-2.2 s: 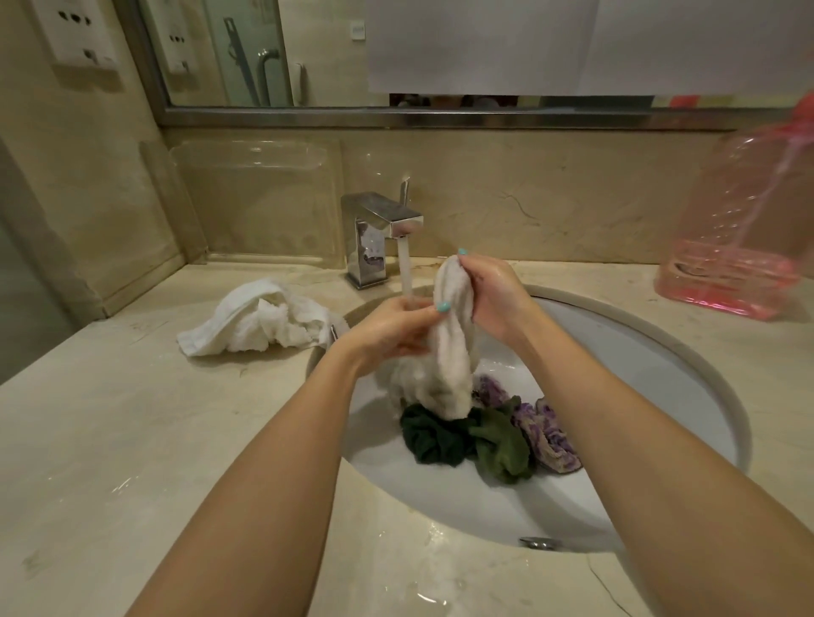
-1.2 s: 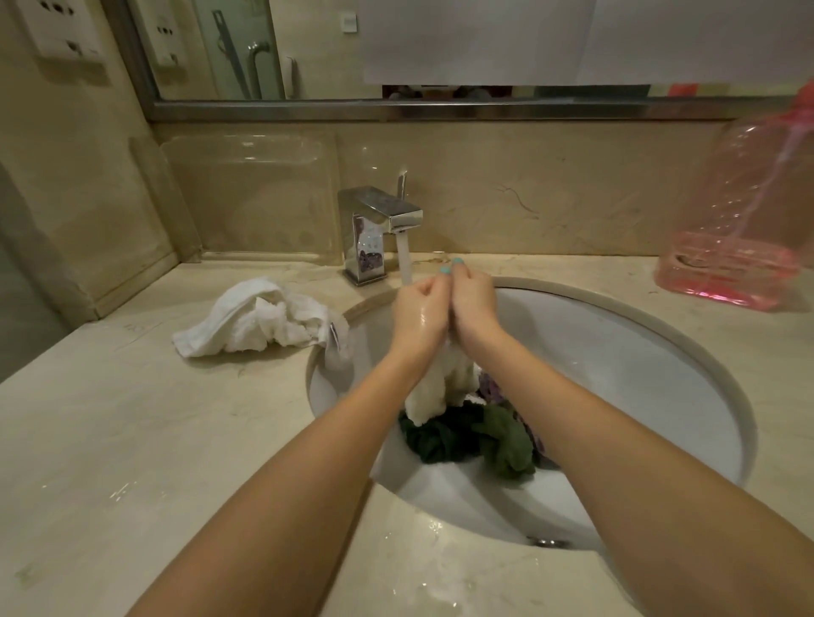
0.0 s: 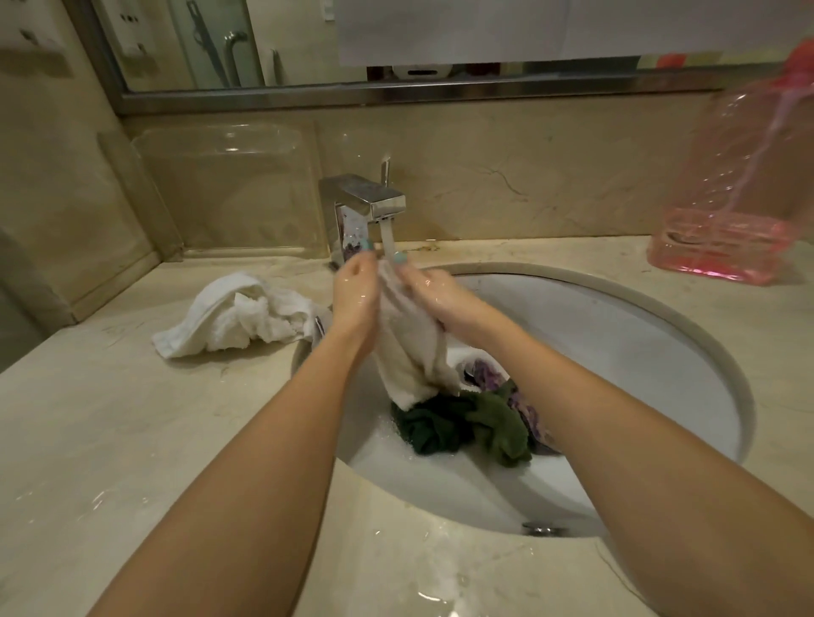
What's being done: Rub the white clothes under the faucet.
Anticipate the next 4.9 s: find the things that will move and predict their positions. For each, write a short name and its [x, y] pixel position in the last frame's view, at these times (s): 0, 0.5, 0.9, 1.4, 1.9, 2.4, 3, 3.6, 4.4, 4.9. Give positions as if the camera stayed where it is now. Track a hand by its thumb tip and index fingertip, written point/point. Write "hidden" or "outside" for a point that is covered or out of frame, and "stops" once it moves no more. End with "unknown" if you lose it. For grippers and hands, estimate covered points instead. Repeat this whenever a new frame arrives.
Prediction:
wet white cloth: [410, 337] [430, 323] [441, 322] [441, 313] [418, 344] [418, 345] [423, 346] [428, 333] [430, 326] [415, 349]
left hand: [371, 248]/[388, 267] [394, 251]/[391, 289] [410, 263]/[420, 277] [412, 272]/[409, 295] [387, 266]/[402, 273] [393, 257]/[412, 279] [402, 258]/[418, 276] [412, 247]/[423, 276] [410, 250]/[398, 257] [403, 246]/[417, 266]
right hand: [390, 260]/[390, 296] [436, 254]/[426, 268] [456, 226]/[446, 246] [455, 233]/[440, 248] [389, 252]/[378, 282] [409, 259]/[400, 286] [424, 258]/[415, 286] [427, 240]/[410, 261] [449, 232]/[438, 251] [418, 245]/[406, 275]

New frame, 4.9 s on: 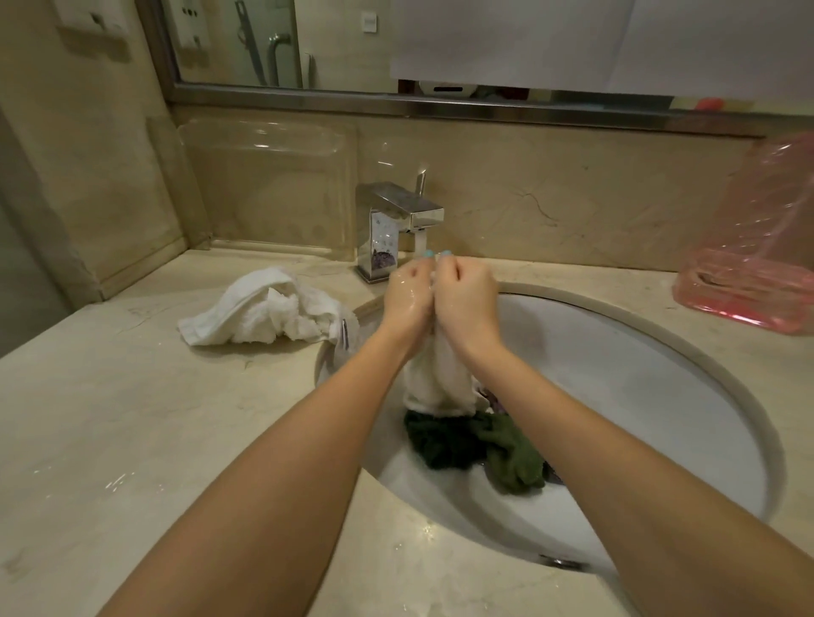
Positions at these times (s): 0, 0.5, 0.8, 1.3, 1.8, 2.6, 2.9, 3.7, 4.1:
wet white cloth: [438, 363] [450, 345] [432, 331] [447, 346] [428, 333] [457, 363] [447, 361] [450, 343] [430, 320]
left hand: [435, 258]/[448, 280] [456, 292]/[461, 302] [416, 246]/[442, 271] [422, 280]/[409, 287] [398, 245]/[424, 274] [460, 266]/[475, 296] [440, 260]/[459, 289] [424, 247]/[446, 279] [429, 253]/[439, 264]
right hand: [450, 259]/[438, 287] [480, 276]/[459, 301] [460, 371]/[447, 357] [472, 285]/[459, 298] [440, 266]/[425, 282] [466, 272]/[451, 292] [459, 264]/[452, 292] [496, 261]/[471, 290] [441, 344]/[436, 340]

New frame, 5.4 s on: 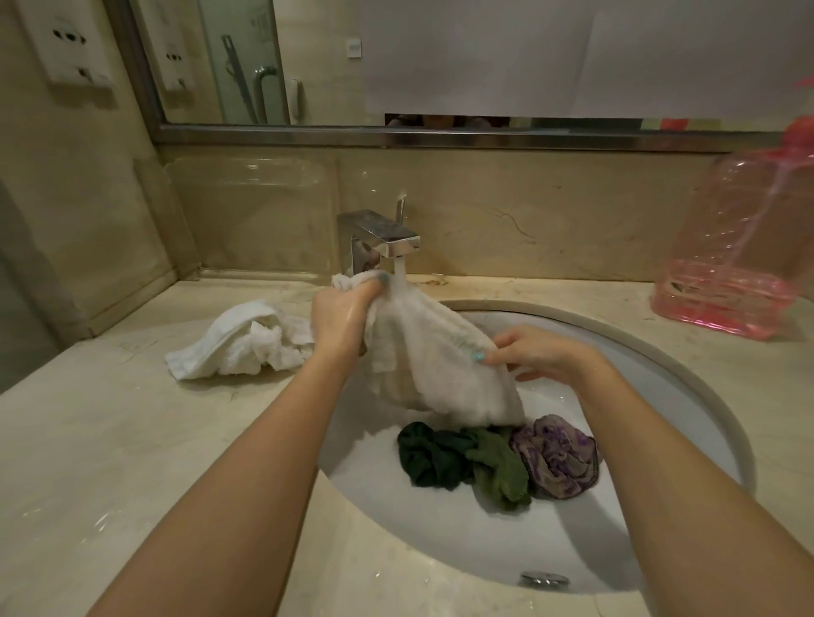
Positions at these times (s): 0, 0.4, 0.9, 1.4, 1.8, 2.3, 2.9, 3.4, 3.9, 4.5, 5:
wet white cloth: [435, 356] [437, 348] [441, 378] [400, 379] [423, 374] [469, 363] [437, 360] [414, 346] [420, 363] [417, 382] [434, 385]
left hand: [384, 280]/[372, 300] [409, 278]/[426, 298] [436, 283]/[437, 315] [381, 290]/[395, 310] [408, 282]/[421, 307] [428, 322]/[419, 350] [409, 281]/[415, 305] [394, 270]/[413, 278] [394, 289]/[401, 290] [400, 296]/[417, 313] [424, 294]/[429, 321]
right hand: [473, 357]/[472, 364] [447, 287]/[427, 292] [449, 285]/[435, 303] [391, 288]/[391, 327] [427, 292]/[428, 318] [488, 268]/[493, 289] [453, 316]/[473, 351] [433, 371]/[426, 361] [404, 292]/[395, 303] [419, 295]/[416, 315] [455, 298]/[436, 311]

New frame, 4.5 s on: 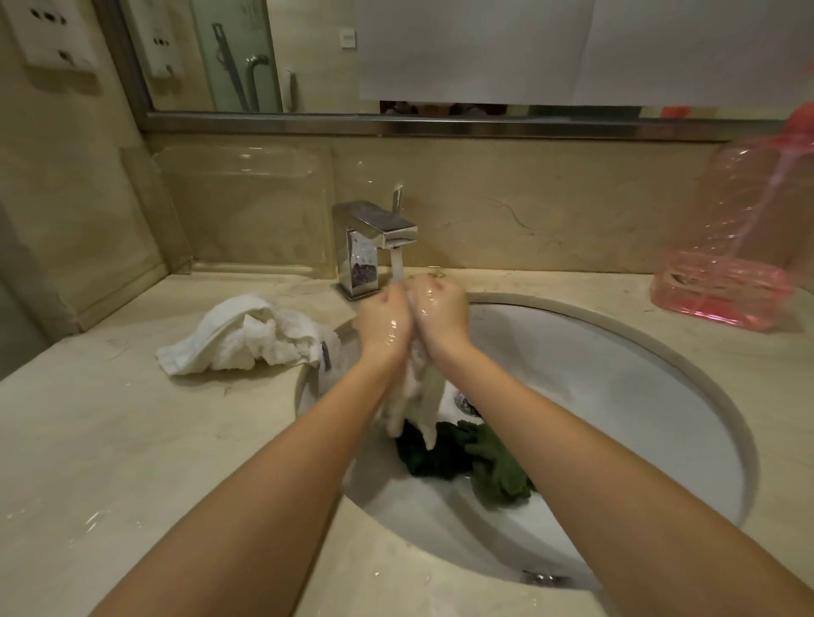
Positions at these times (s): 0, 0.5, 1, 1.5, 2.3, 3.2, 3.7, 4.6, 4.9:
wet white cloth: [415, 375] [432, 378] [438, 368] [426, 352] [411, 350] [402, 355] [408, 357] [421, 324] [421, 331]
left hand: [396, 287]/[414, 305] [421, 286]/[426, 313] [426, 269]/[431, 296] [395, 268]/[410, 297] [379, 276]/[386, 286] [383, 283]/[403, 297] [390, 282]/[409, 300] [354, 264]/[375, 285] [354, 268]/[373, 285]
right hand: [416, 287]/[413, 307] [452, 289]/[433, 303] [464, 307]/[459, 336] [437, 299]/[447, 303] [385, 289]/[386, 299] [401, 285]/[398, 309] [403, 283]/[406, 308] [461, 271]/[464, 293] [461, 271]/[470, 290]

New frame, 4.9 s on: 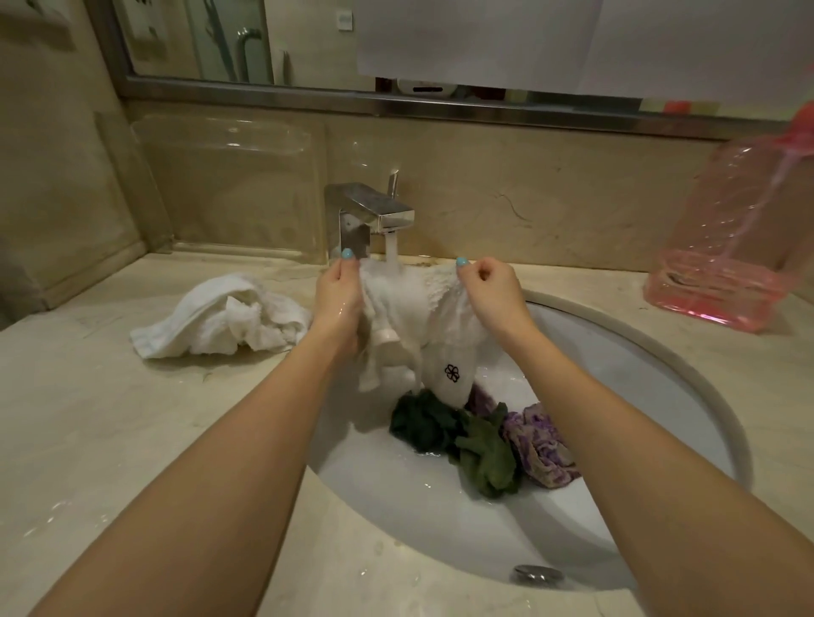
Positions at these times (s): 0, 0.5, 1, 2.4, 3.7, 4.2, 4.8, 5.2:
wet white cloth: [415, 321] [392, 327] [414, 322] [403, 371] [417, 356] [416, 367] [443, 349] [397, 337]
left hand: [347, 253]/[366, 271] [350, 257]/[373, 264] [389, 264]/[378, 281] [386, 274]/[398, 289] [390, 260]/[418, 282] [408, 266]/[417, 296] [423, 247]/[444, 258] [373, 251]/[407, 278]
right hand: [458, 261]/[466, 281] [421, 292]/[420, 301] [461, 265]/[456, 288] [405, 265]/[395, 292] [418, 262]/[416, 292] [436, 274]/[419, 290] [469, 270]/[463, 300] [407, 339]/[396, 337]

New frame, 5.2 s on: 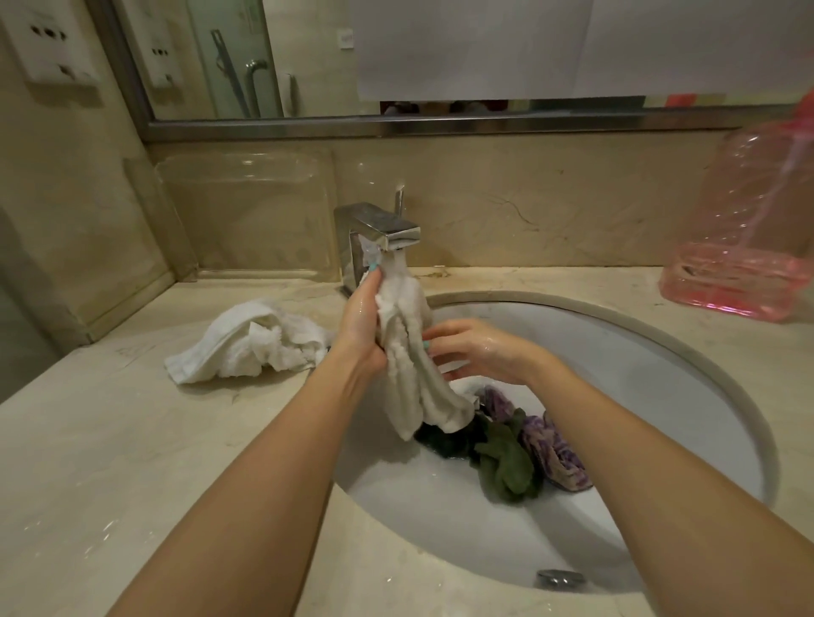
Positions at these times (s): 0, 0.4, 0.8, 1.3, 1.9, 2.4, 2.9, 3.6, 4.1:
wet white cloth: [411, 350] [418, 358] [442, 353] [408, 340] [459, 396] [445, 386] [439, 356] [443, 338] [440, 335]
left hand: [382, 268]/[416, 292] [390, 276]/[392, 301] [438, 325]/[433, 326] [372, 261]/[385, 282] [454, 300]/[469, 323] [441, 291]/[450, 314] [428, 275]/[420, 306] [399, 273]/[401, 279] [387, 281]/[393, 313]
right hand: [420, 351]/[410, 350] [453, 313]/[449, 323] [453, 275]/[448, 289] [431, 330]/[421, 330] [454, 296]/[448, 305] [455, 290]/[446, 307] [444, 292]/[447, 296] [438, 313]/[440, 296] [449, 288]/[451, 300]

